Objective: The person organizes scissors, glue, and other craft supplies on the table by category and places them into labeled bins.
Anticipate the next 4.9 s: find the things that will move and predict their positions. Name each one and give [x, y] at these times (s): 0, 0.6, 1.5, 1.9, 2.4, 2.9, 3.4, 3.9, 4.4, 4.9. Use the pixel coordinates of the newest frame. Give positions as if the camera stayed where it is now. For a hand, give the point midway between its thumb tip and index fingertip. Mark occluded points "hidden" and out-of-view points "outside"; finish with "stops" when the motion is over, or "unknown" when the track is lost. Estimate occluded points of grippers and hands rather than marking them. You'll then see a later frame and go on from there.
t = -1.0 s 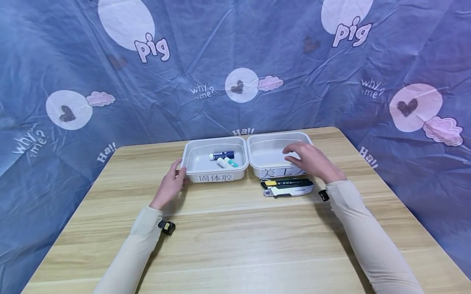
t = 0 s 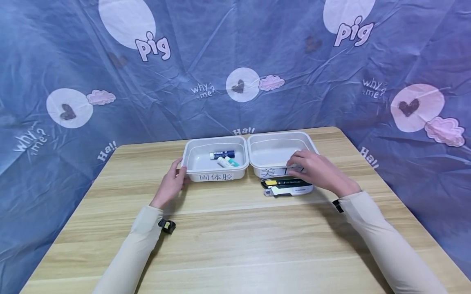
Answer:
white and dark gray utility knife: [288, 191] [288, 191] [286, 192] [287, 192] [285, 190] [284, 186] [280, 181] [275, 173] [271, 163] [269, 152]
right hand: [294, 172] [295, 190] [294, 194] [294, 194] [293, 194] [291, 189] [287, 182] [281, 175] [278, 165] [276, 155]

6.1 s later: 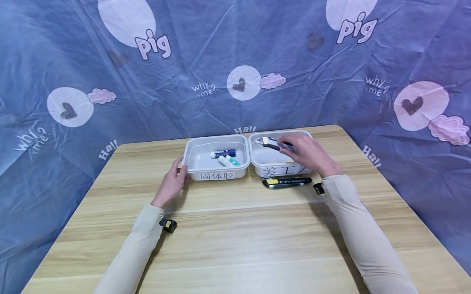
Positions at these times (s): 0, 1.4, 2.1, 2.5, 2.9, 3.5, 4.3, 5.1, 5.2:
right hand: [284, 147] [285, 153] [285, 155] [286, 151] [286, 152] [284, 153] [288, 170] [287, 184] [287, 185]

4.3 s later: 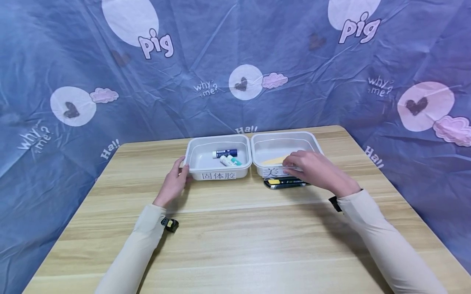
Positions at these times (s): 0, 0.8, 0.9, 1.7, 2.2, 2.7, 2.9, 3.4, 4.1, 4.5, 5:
right hand: [290, 170] [289, 184] [289, 185] [290, 186] [291, 187] [292, 190] [292, 189] [292, 189] [292, 191] [290, 190] [288, 190]

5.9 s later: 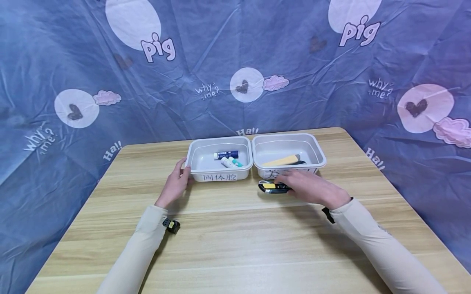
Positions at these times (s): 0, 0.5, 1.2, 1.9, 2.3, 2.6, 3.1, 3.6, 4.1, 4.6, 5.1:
black and yellow utility knife: [280, 188] [279, 185] [279, 184] [280, 178] [285, 173] [289, 168] [291, 161] stops
right hand: [288, 191] [286, 188] [286, 186] [288, 181] [293, 175] [298, 171] [301, 164] stops

